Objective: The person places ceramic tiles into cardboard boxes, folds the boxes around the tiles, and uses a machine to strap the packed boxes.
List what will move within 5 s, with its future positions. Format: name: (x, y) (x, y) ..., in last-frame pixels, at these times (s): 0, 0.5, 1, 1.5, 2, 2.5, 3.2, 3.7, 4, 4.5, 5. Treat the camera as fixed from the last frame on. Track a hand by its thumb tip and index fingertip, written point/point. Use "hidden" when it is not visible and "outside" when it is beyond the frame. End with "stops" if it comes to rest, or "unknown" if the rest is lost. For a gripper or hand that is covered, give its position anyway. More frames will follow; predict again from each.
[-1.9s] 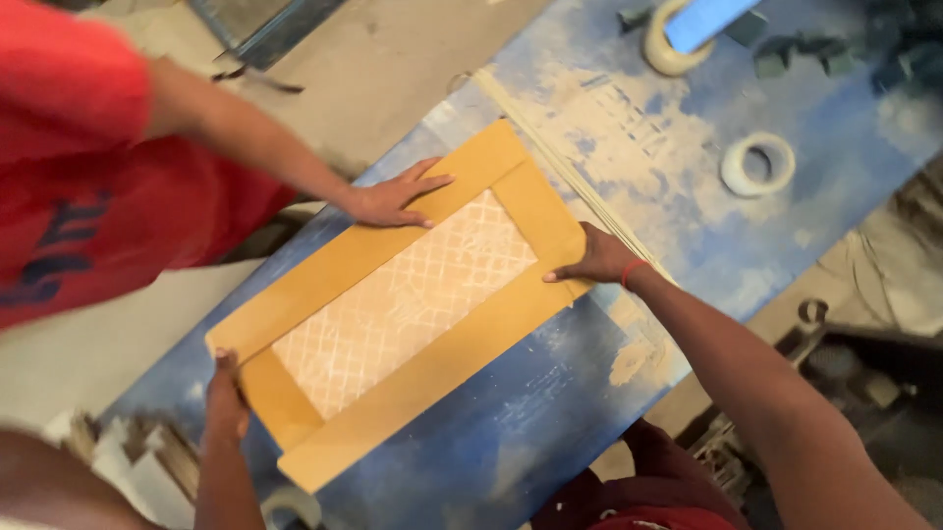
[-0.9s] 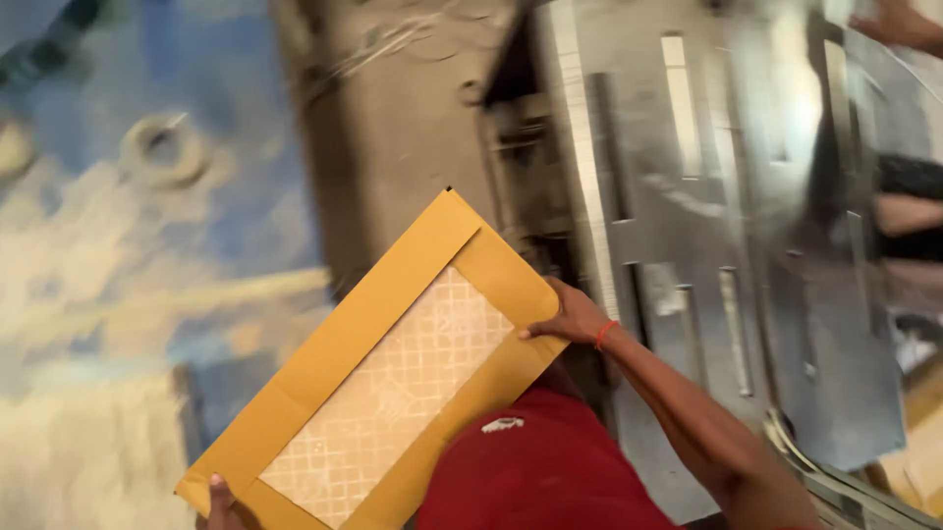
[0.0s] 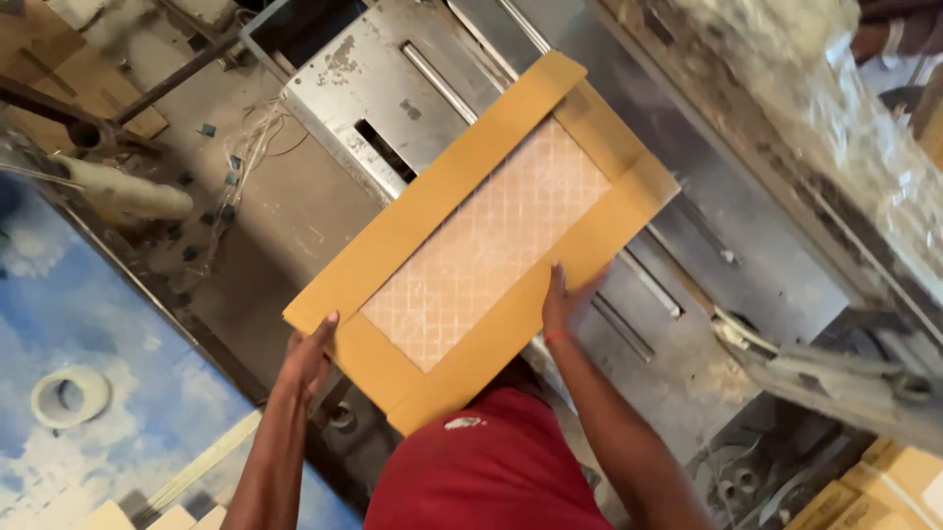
yellow cardboard box packed with tiles: (483, 246) (480, 240) (481, 255) (494, 268) (532, 235) (590, 196) hidden hidden hidden hidden hidden
dark green plastic corner protector: hidden hidden hidden hidden hidden hidden outside (33, 390) (86, 501) outside outside
left hand: (333, 316)/(333, 310) (330, 311)/(336, 300) (329, 318)/(332, 306) (326, 300)/(316, 287) (395, 261)/(334, 266) (403, 353)/(402, 347) (334, 468)/(337, 451) outside outside outside outside
right hand: (555, 263)/(610, 258) (554, 247)/(611, 242) (552, 261)/(605, 254) (564, 300)/(608, 299) (612, 250)/(647, 249) outside (297, 375)/(279, 356) (43, 396)/(32, 398) (105, 484)/(104, 479) outside outside

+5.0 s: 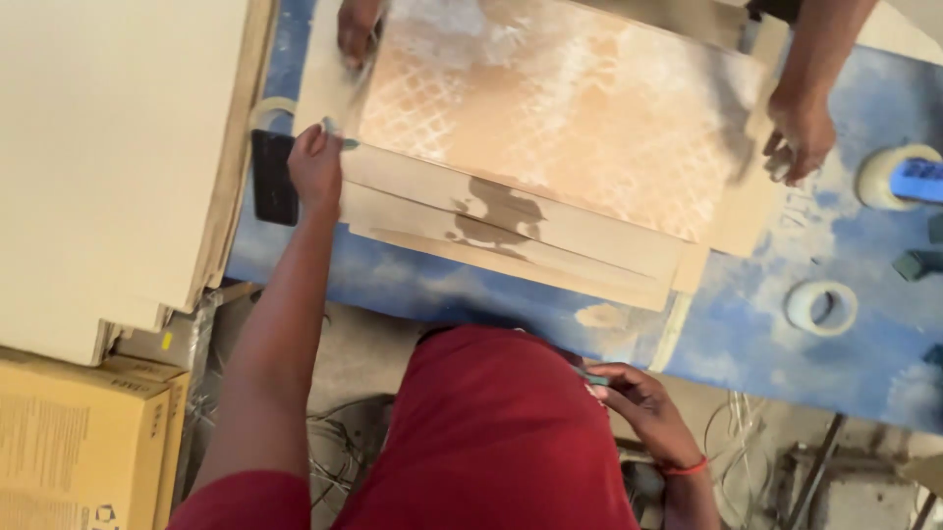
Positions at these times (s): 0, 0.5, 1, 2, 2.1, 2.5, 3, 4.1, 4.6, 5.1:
yellow fold-up cardboard tile box: (538, 147) (538, 147) (538, 147) (538, 147) (538, 147) (538, 147) (538, 147) (538, 147) (546, 93) (480, 80)
dark green plastic corner protector: (336, 135) (275, 171) (225, 164) (275, 180) (268, 180) (280, 201) (295, 131) (321, 114) (357, 126) hidden
dark green plastic corner protector: (592, 377) (604, 261) (626, 230) (611, 195) (625, 192) (642, 214) (650, 204) (655, 199) (679, 229) hidden
stained cardboard liner strip: (501, 218) (501, 218) (452, 185) (439, 188) (435, 188) (438, 204) (461, 164) (479, 146) (503, 167) (477, 166)
left hand: (335, 135)/(317, 125) (276, 167)/(266, 150) (222, 167)/(230, 169) (269, 182)/(265, 170) (266, 184)/(263, 173) (271, 199)/(271, 187) (293, 131)/(296, 119) (319, 112)/(319, 109) (350, 126)/(324, 117) (319, 159)/(302, 136)
right hand: (597, 389)/(588, 371) (619, 266)/(622, 247) (644, 226)/(623, 232) (628, 186)/(605, 193) (632, 193)/(604, 199) (639, 221)/(641, 214) (657, 203)/(654, 202) (671, 203)/(665, 200) (695, 234)/(709, 241) (644, 190)/(657, 174)

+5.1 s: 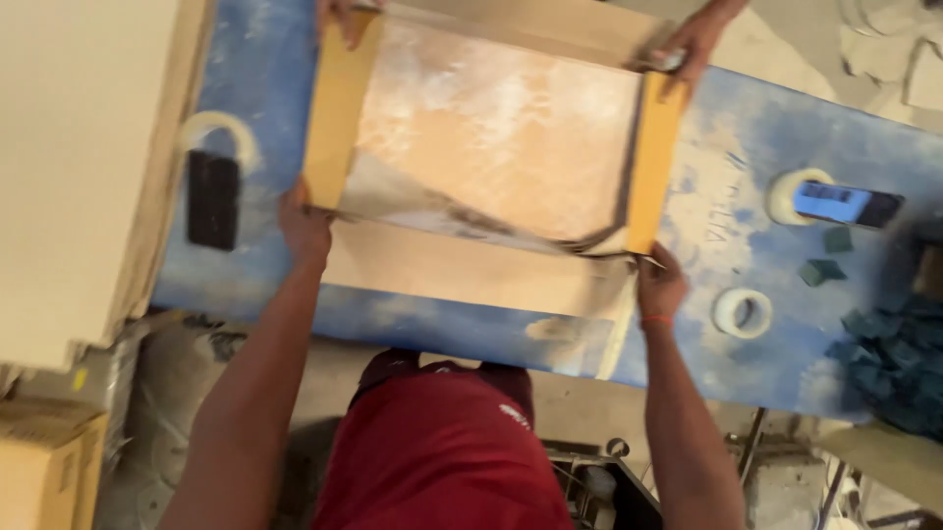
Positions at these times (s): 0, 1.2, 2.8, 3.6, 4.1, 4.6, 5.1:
yellow fold-up cardboard tile box: (494, 147) (667, 91) outside outside outside outside outside
stack of ceramic tiles: (498, 132) (498, 132) (545, 406) outside outside outside outside
stained cardboard liner strip: (479, 224) (486, 204) hidden hidden hidden hidden hidden
left hand: (317, 201)/(302, 178) (384, 218)/(366, 171) unknown
right hand: (637, 260)/(650, 247) (634, 242)/(648, 228) outside outside outside outside outside

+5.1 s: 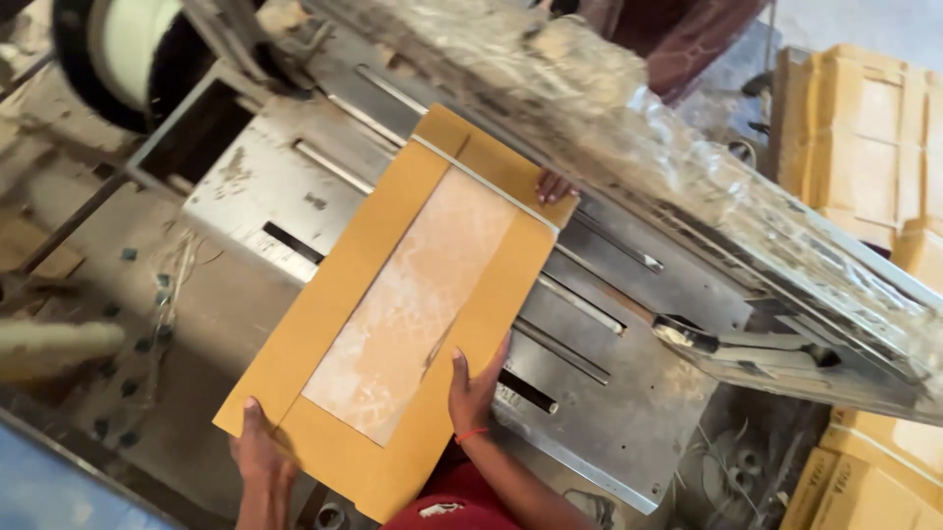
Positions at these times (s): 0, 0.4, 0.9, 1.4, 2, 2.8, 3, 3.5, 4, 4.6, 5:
yellow fold-up cardboard tile box: (408, 306) (449, 240) (454, 227) (447, 222) (234, 447) hidden hidden hidden hidden hidden hidden
stack of ceramic tiles: (410, 305) (452, 241) (472, 232) (476, 200) hidden hidden hidden hidden hidden hidden hidden
left hand: (249, 404)/(252, 397) (334, 302)/(288, 304) (364, 290)/(331, 264) (364, 295)/(329, 265) outside outside outside outside outside outside outside
right hand: (457, 352)/(507, 334) (503, 283)/(545, 262) (483, 315)/(534, 303) (486, 290)/(540, 277) outside/(122, 526) outside outside outside outside outside outside

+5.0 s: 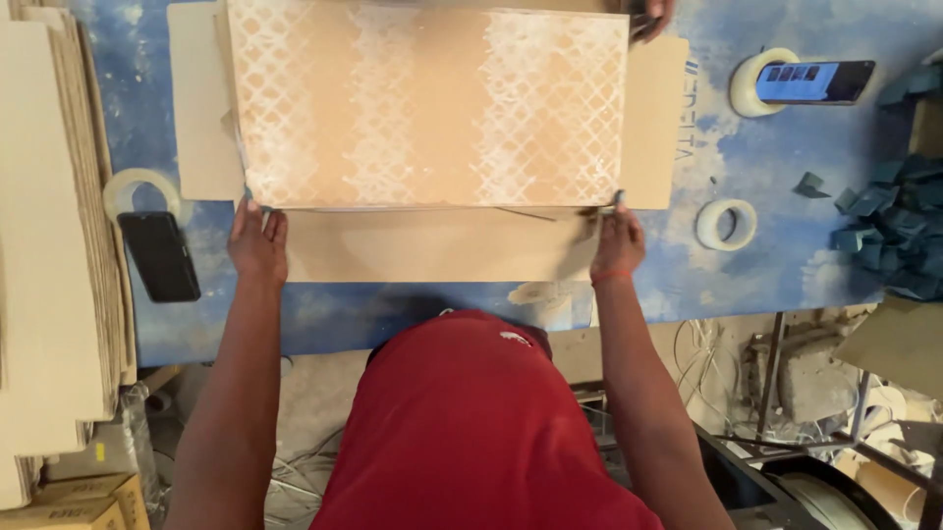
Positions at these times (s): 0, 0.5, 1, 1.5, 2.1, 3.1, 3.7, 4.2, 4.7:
yellow fold-up cardboard tile box: (430, 125) (430, 125) (395, 182) (399, 226) (508, 187) (654, 23) (568, 51) (685, 138) (752, 419)
stack of ceramic tiles: (430, 106) (430, 106) (430, 106) (430, 106) (430, 106) (430, 106) (556, 63) (635, 150) (639, 354)
dark green plastic corner protector: (253, 200) (233, 239) (229, 267) hidden hidden hidden hidden hidden hidden
dark green plastic corner protector: (614, 202) (593, 202) (580, 220) (586, 248) hidden hidden hidden hidden hidden
left hand: (251, 207)/(246, 198) (226, 246)/(229, 237) (227, 274)/(201, 277) (226, 292)/(211, 293) (318, 269)/(289, 256) (440, 130)/(425, 61) (320, 28)/(321, 53) unknown
right hand: (623, 209)/(623, 210) (603, 206)/(597, 202) (587, 222)/(619, 227) (587, 247)/(598, 253) (648, 254)/(646, 222) (685, 202)/(693, 185) (667, 116)/(679, 100) (627, 246)/(647, 249) (585, 482)/(595, 511)

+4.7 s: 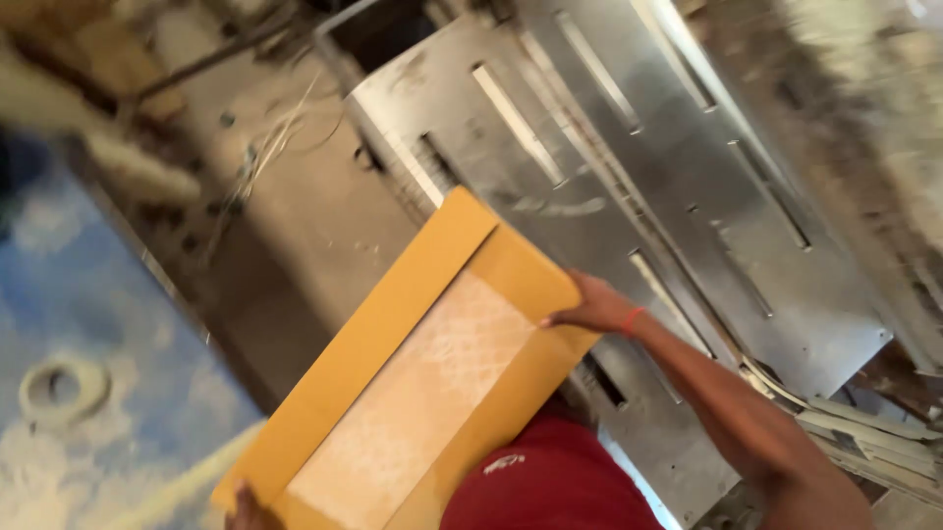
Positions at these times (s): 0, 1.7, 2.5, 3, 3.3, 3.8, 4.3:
yellow fold-up cardboard tile box: (413, 390) (500, 257) (493, 247) (498, 266) (504, 262) (595, 189) (622, 182)
stack of ceramic tiles: (413, 400) (485, 253) (486, 235) (503, 256) (502, 259) (596, 175) (642, 164)
right hand: (544, 324)/(553, 270) (697, 70)/(795, 17) outside/(935, 38) (924, 114)/outside (939, 115)/outside (921, 95)/outside (797, 230)/(886, 196)

